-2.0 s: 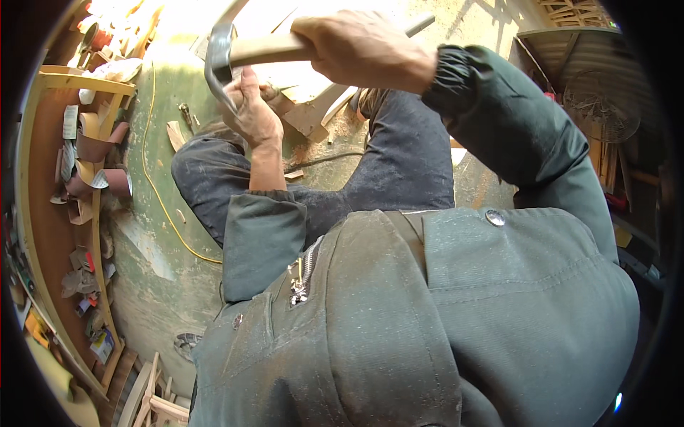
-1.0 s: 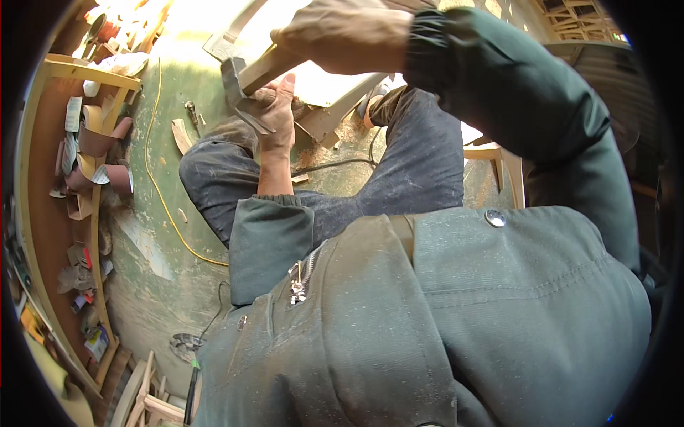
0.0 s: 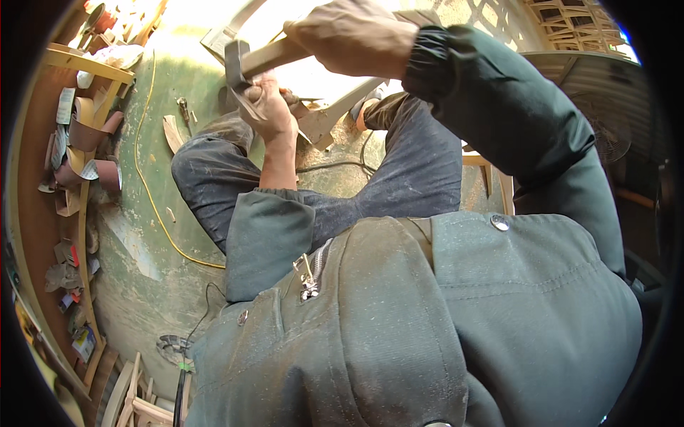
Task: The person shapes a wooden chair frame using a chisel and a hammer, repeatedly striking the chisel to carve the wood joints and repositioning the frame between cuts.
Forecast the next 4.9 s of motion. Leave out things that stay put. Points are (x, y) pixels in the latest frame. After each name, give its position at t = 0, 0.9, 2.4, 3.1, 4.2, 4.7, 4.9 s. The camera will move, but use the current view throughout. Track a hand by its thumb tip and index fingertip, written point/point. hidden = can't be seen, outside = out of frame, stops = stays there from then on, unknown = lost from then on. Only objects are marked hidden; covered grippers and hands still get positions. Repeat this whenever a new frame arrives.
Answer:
claw hammer with wooden handle: (282, 53) (285, 55) (405, 93) (403, 118) (406, 113) (393, 106) (375, 90)
wood chisel: (273, 97) (272, 101) (265, 95) (278, 137) (304, 124) (237, 118) (237, 116)
wooden chair frame: (323, 115) (323, 115) (323, 115) (323, 115) (323, 115) (289, 71) (291, 81)
left hand: (274, 69)/(269, 73) (295, 75)/(285, 79) (220, 81)/(243, 89) (266, 101)/(266, 110) (293, 60)/(291, 48) (231, 65)/(234, 77) (239, 58)/(242, 73)
right hand: (311, 40)/(313, 41) (317, 43)/(319, 40) (388, 110)/(389, 107) (388, 113)/(393, 117) (393, 112)/(398, 114) (375, 120)/(377, 109) (357, 101)/(360, 91)

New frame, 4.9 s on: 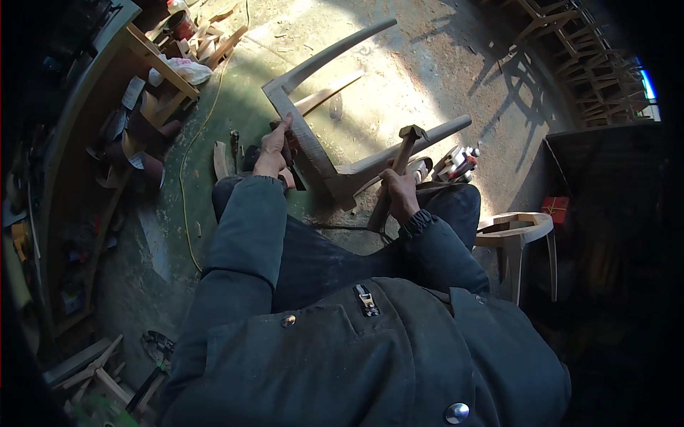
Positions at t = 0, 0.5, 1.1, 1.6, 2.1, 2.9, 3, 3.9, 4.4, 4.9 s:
claw hammer with wooden handle: (400, 165) (416, 86) (391, 135) (455, 129) (459, 171) (465, 202) (464, 206) (478, 206) (491, 197) (575, 198)
wood chisel: (280, 163) (340, 155) (259, 154) (351, 200) (312, 174) (419, 195) (423, 181) (435, 160) (432, 154) (429, 149)
wooden chair frame: (331, 144) (339, 111) (325, 116) (369, 125) (367, 136) (377, 131) stops
left hand: (292, 114)/(292, 127) (322, 122)/(326, 131) (268, 114)/(263, 132) (348, 161)/(348, 175) (290, 145)/(293, 150) (442, 204)/(446, 194) (446, 193)/(447, 183) (464, 168)/(470, 155) (457, 154)/(450, 141) (453, 141)/(442, 138)
right hand: (383, 173)/(387, 165) (403, 93)/(404, 87) (374, 137)/(379, 132) (444, 124)/(445, 121) (445, 170)/(448, 164) (454, 199)/(454, 191) (457, 201)/(457, 193) (462, 204)/(466, 195) (473, 200)/(479, 189) (539, 176)/(547, 165)

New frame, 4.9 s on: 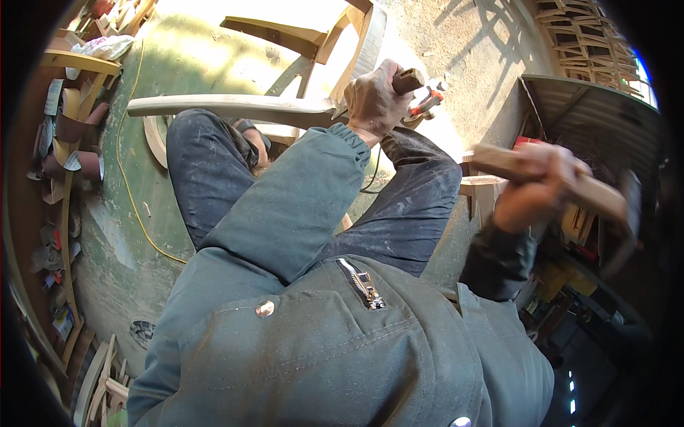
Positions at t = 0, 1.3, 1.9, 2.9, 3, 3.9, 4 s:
claw hammer with wooden handle: (577, 187) (482, 148) (434, 151) (445, 170) (439, 165) (539, 167) (427, 158)
wood chisel: (383, 92) (376, 103) (373, 110) (381, 108) (379, 104) (380, 99) (376, 104)
left hand: (416, 83)/(400, 77) (412, 100)/(397, 94) (400, 108)/(399, 101) (427, 114)/(419, 105) (426, 105)/(414, 98) (416, 99)/(403, 92) (415, 106)/(404, 99)
right hand: (534, 146)/(546, 134) (461, 144)/(467, 139) (414, 163)/(421, 157) (421, 179)/(429, 174) (414, 177)/(422, 171) (489, 156)/(491, 157) (417, 160)/(421, 156)

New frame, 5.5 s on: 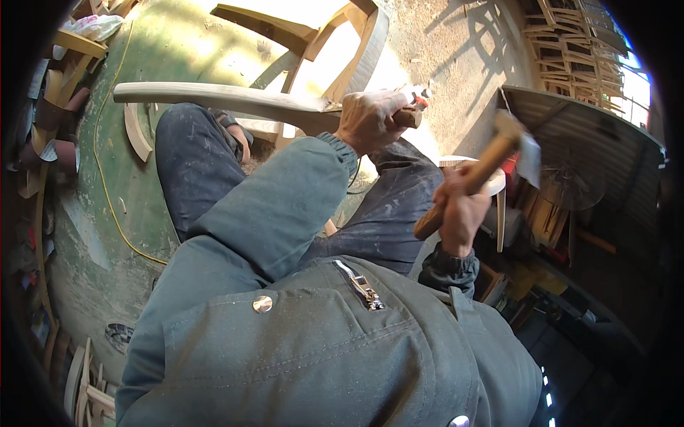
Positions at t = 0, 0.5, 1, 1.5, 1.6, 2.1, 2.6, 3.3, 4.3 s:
claw hammer with wooden handle: (483, 167) (511, 187) (490, 189) (494, 179) (485, 173) (424, 166) (434, 180) (437, 164) (415, 174)
wood chisel: (376, 113) (378, 117) (375, 122) (374, 110) (375, 109) (365, 118) (374, 131) (373, 114) (366, 139)
left hand: (415, 117)/(404, 114) (418, 124)/(408, 118) (410, 128)/(404, 121) (405, 111)/(402, 103) (406, 111)/(402, 103) (397, 122)/(394, 118) (411, 143)/(403, 134) (401, 115)/(398, 110) (405, 154)/(404, 148)
right hand: (452, 171)/(455, 173) (475, 182)/(481, 184) (460, 182)/(467, 182) (461, 168)/(466, 171) (453, 161)/(455, 168) (400, 172)/(407, 169) (412, 188)/(415, 185) (413, 171)/(416, 167) (397, 177)/(401, 176)

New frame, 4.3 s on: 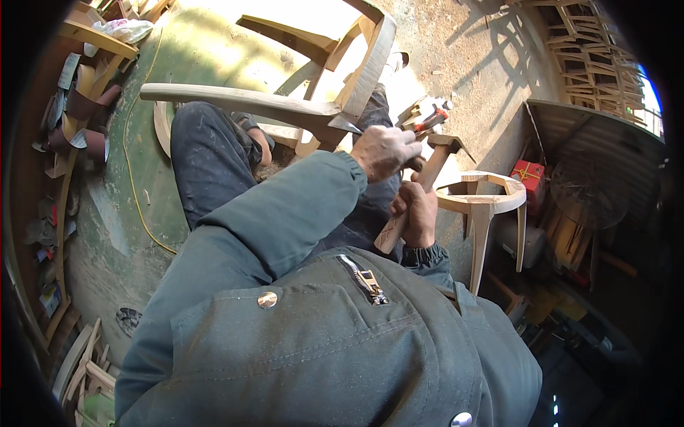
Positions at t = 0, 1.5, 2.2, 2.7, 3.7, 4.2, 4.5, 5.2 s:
claw hammer with wooden handle: (425, 179) (534, 92) (473, 133) (480, 117) (499, 131) (458, 140) (443, 146) (453, 158)
wood chisel: (376, 143) (390, 96) (402, 104) (390, 96) (385, 102) (385, 105) (386, 109) (386, 111)
left hand: (415, 159)/(414, 153) (428, 88)/(417, 78) (448, 103)/(444, 100) (428, 88)/(418, 77) (428, 92)/(414, 90) (420, 98)/(415, 96) (418, 103)/(413, 100) (424, 106)/(422, 105)
right hand: (407, 182)/(412, 182) (499, 96)/(503, 90) (448, 150)/(454, 151) (457, 131)/(463, 132) (475, 133)/(478, 136) (432, 157)/(438, 156) (432, 160)/(439, 160) (426, 173)/(432, 171)

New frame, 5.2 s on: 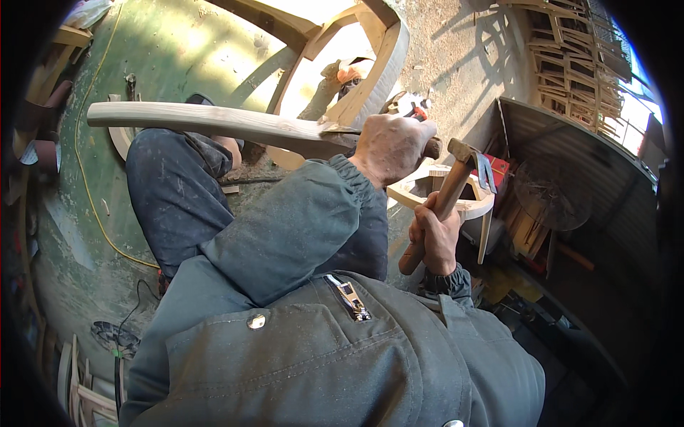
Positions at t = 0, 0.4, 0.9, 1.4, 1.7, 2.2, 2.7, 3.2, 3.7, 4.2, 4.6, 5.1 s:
claw hammer with wooden handle: (447, 194) (443, 181) (450, 189) (484, 184) (470, 181) (468, 190) (471, 186) (502, 188) (441, 183) (441, 200) (442, 189) (454, 182)
wood chisel: (385, 139) (384, 131) (405, 152) (385, 125) (383, 127) (401, 136) (393, 131) (391, 137) (387, 137) (393, 142) (389, 136) (390, 135)
left hand: (429, 141)/(425, 137) (417, 130)/(416, 124) (452, 162)/(447, 152) (429, 125)/(419, 118) (423, 126)/(415, 121) (449, 146)/(441, 134) (441, 134)/(432, 126) (441, 142)/(431, 131) (432, 141)/(424, 133) (441, 154)/(430, 140) (444, 139)/(422, 131) (436, 138)/(422, 133)
right hand: (418, 207)/(424, 205) (428, 194)/(431, 194) (423, 200)/(429, 196) (447, 188)/(452, 188) (441, 188)/(446, 189) (440, 202)/(447, 199) (439, 202)/(445, 198) (472, 188)/(477, 191) (420, 199)/(425, 200) (413, 211)/(420, 211) (413, 199)/(420, 199) (446, 189)/(451, 190)

